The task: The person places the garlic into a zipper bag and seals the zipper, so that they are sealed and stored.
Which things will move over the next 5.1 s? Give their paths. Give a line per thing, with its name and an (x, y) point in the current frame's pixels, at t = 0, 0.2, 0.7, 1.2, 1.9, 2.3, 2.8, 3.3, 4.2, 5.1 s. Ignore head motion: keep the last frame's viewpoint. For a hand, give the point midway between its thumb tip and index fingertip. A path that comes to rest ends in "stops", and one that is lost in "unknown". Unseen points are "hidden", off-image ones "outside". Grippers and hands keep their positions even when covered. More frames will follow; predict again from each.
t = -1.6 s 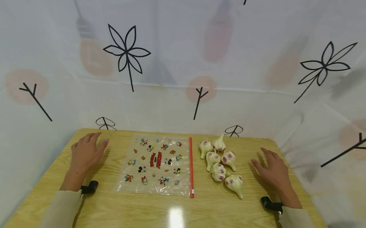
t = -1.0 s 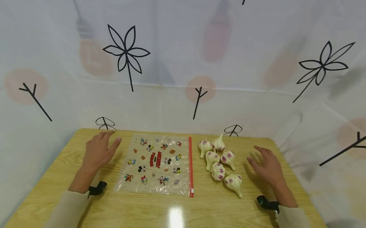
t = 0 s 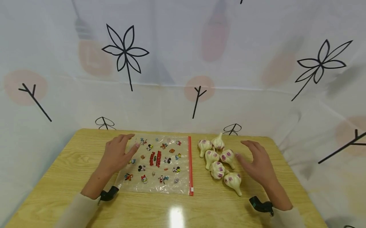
left hand: (141, 140) (144, 141) (155, 148) (169, 153) (180, 161) (187, 166) (193, 171) (190, 171) (190, 170) (195, 178)
right hand: (244, 149) (240, 150) (231, 154) (220, 161) (203, 171) (199, 176) (196, 180) (195, 182) (192, 186) (189, 189)

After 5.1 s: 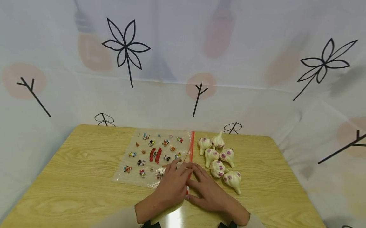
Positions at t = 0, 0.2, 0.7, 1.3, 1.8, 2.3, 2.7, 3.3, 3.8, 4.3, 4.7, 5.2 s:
left hand: (195, 176) (193, 178) (192, 176) (188, 176) (189, 176) (190, 172) (186, 175) (190, 173) (190, 173) (190, 174) (190, 173) (190, 170)

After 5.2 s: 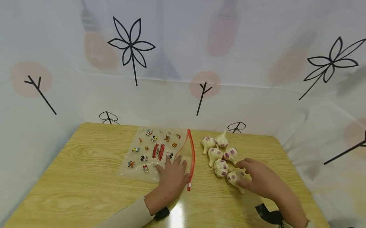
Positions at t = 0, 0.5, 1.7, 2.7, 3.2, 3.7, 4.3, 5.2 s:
white and purple garlic bulb: (235, 178) (234, 178) (237, 174) (216, 157) (202, 154) (191, 151) (187, 144) (177, 141)
right hand: (240, 176) (238, 181) (239, 177) (219, 157) (205, 155) (194, 151) (193, 146) (188, 151)

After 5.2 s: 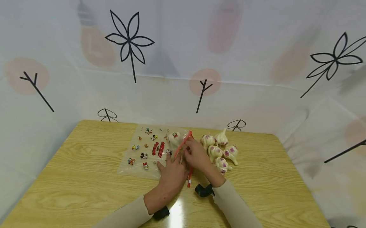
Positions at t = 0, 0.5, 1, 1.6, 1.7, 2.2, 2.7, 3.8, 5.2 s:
white and purple garlic bulb: (221, 165) (221, 165) (221, 165) (221, 165) (221, 165) (221, 165) (220, 166) (219, 171) (208, 168)
right hand: (188, 149) (190, 151) (197, 156) (209, 161) (211, 161) (221, 162) (225, 169) (224, 171) (212, 170)

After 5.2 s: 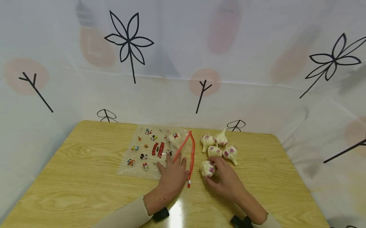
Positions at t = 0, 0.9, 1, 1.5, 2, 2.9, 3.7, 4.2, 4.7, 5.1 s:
white and purple garlic bulb: (208, 168) (199, 161) (197, 159) (189, 150) (188, 147) (178, 143) (175, 141) stops
right hand: (212, 170) (203, 162) (202, 161) (193, 152) (192, 147) (189, 144) (187, 147) (197, 151) (205, 153) (215, 153)

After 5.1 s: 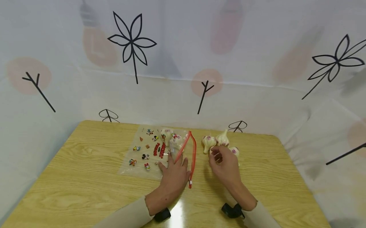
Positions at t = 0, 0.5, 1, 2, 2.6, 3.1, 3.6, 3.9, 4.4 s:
white and purple garlic bulb: (217, 154) (216, 153) (213, 155) (209, 158) (204, 159) (195, 155) (193, 153) (192, 150) (189, 144)
right hand: (217, 154) (221, 151) (219, 156) (213, 159) (207, 159) (199, 156) (198, 154) (197, 150) (196, 146)

